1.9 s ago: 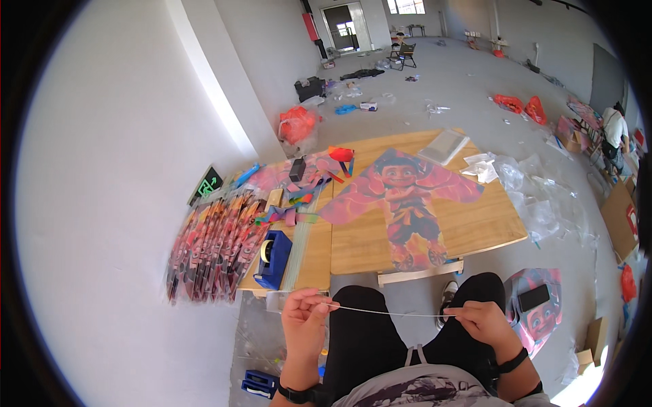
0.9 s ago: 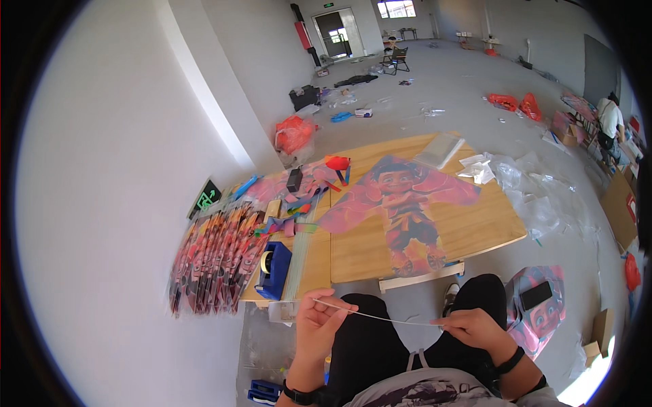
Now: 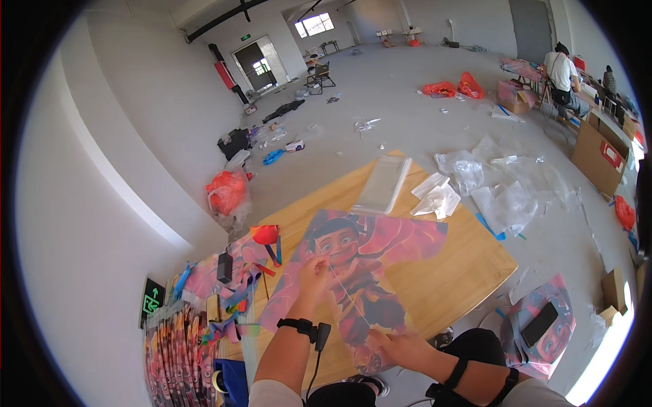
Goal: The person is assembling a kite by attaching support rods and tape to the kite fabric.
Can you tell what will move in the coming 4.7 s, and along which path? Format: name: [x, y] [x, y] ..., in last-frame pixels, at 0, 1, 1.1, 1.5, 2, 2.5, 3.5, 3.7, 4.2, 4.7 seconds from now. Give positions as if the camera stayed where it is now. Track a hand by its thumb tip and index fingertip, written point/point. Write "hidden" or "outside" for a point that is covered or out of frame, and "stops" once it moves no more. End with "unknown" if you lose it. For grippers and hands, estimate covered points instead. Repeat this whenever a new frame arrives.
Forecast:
thin white kite rod: [346, 292] [341, 264] [341, 264] [341, 262] [341, 262] [339, 260] [338, 254] stops
left hand: [325, 264]/[325, 259] [327, 257]/[328, 245] [327, 257]/[328, 245] [328, 258]/[332, 248] [329, 258]/[329, 243] stops
right hand: [385, 350]/[371, 332] [365, 319]/[366, 312] [365, 318]/[366, 311] [365, 315]/[367, 312] [366, 316]/[364, 308] [367, 314]/[365, 306] [366, 298]/[364, 290] [364, 296]/[365, 289] stops

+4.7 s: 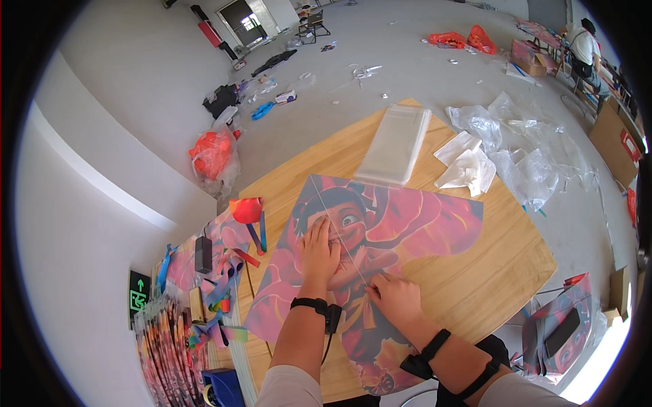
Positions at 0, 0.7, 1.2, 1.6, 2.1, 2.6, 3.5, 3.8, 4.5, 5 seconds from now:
thin white kite rod: [338, 235] [338, 234] [348, 245] stops
right hand: [370, 289]/[379, 288] [369, 291]/[379, 289] [374, 297]/[379, 294] [400, 310]/[404, 302] [465, 366]/[462, 364] [483, 373]/[479, 374] [408, 399]/[409, 395] outside [237, 403]/outside outside

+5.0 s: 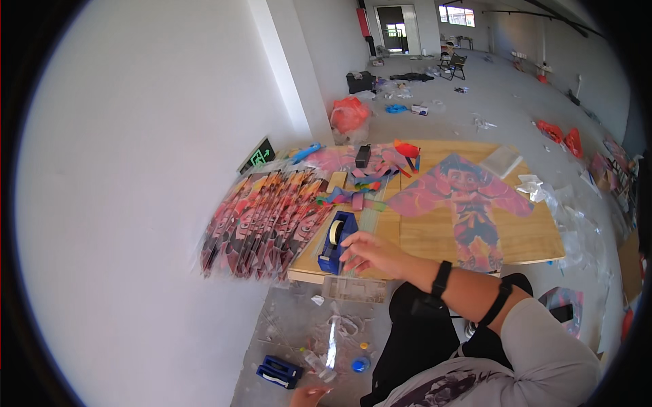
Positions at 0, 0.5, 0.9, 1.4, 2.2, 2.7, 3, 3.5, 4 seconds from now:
strip of clear tape: [333, 331] [530, 233] [526, 234] [541, 238] [492, 247] [475, 269] [473, 258] [487, 245] [502, 205]
left hand: [327, 389]/[324, 389] [455, 316]/[458, 310] [468, 322]/[467, 310] [529, 240]/[532, 213] [514, 222]/[515, 211] [517, 207]/[516, 191] [516, 186]/[514, 172] [509, 147]/[504, 134] [509, 101]/[504, 94]
right hand: [352, 244]/[344, 246] [582, 158]/[580, 142] [584, 205]/[585, 184] [555, 243]/[552, 223] [496, 283]/[479, 268] [454, 332]/[447, 314] [458, 327]/[453, 323] [478, 327]/[472, 320] [486, 309]/[484, 301]

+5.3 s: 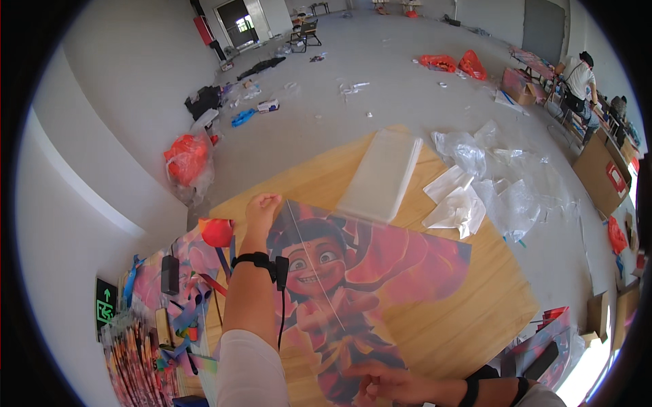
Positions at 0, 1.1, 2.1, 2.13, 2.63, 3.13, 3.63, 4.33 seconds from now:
left hand: [278, 196]/[275, 196] [282, 192]/[278, 193] [283, 195]/[270, 190] [283, 194]/[270, 190] [285, 196]/[270, 190] [287, 197]/[271, 190] [264, 247]/[264, 241] [350, 344]/[345, 325]
right hand: [374, 394]/[350, 375] [379, 353]/[346, 347] [378, 352]/[346, 346] [378, 352]/[346, 347] [378, 353]/[346, 348] [376, 352]/[346, 347] [367, 347]/[349, 341] [383, 333]/[367, 342]

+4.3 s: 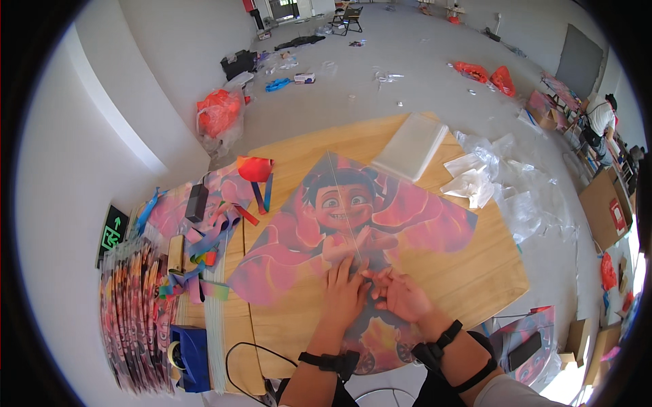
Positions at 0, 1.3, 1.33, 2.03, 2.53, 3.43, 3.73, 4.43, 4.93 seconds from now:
right hand: [399, 271]/[384, 278] [403, 272]/[385, 277] [403, 273]/[385, 277] [392, 279]/[369, 272] stops

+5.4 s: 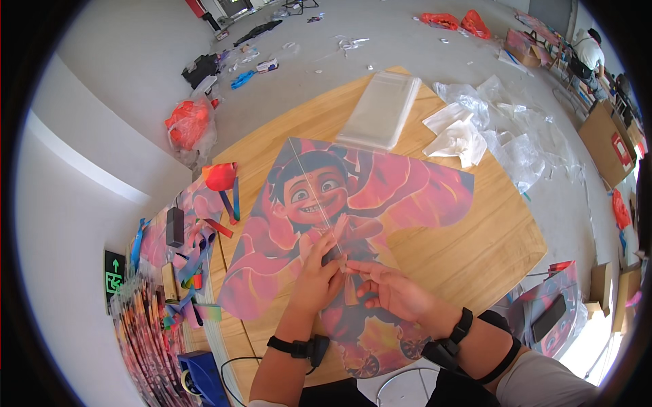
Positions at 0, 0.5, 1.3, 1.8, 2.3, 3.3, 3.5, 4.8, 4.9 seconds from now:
left hand: [342, 270]/[346, 259] [341, 269]/[344, 260] [340, 270]/[343, 261] [339, 269]/[338, 267] [341, 269]/[337, 267] [324, 265]/[337, 240] [328, 270]/[341, 245] [332, 287]/[343, 266] [339, 290]/[345, 267]
right hand: [375, 273]/[351, 266] [374, 272]/[351, 265] [372, 270]/[351, 265] [371, 272]/[351, 265] [369, 275]/[351, 264] [368, 272]/[354, 265] [371, 268]/[355, 266] [379, 263]/[369, 257] [380, 260]/[370, 255]

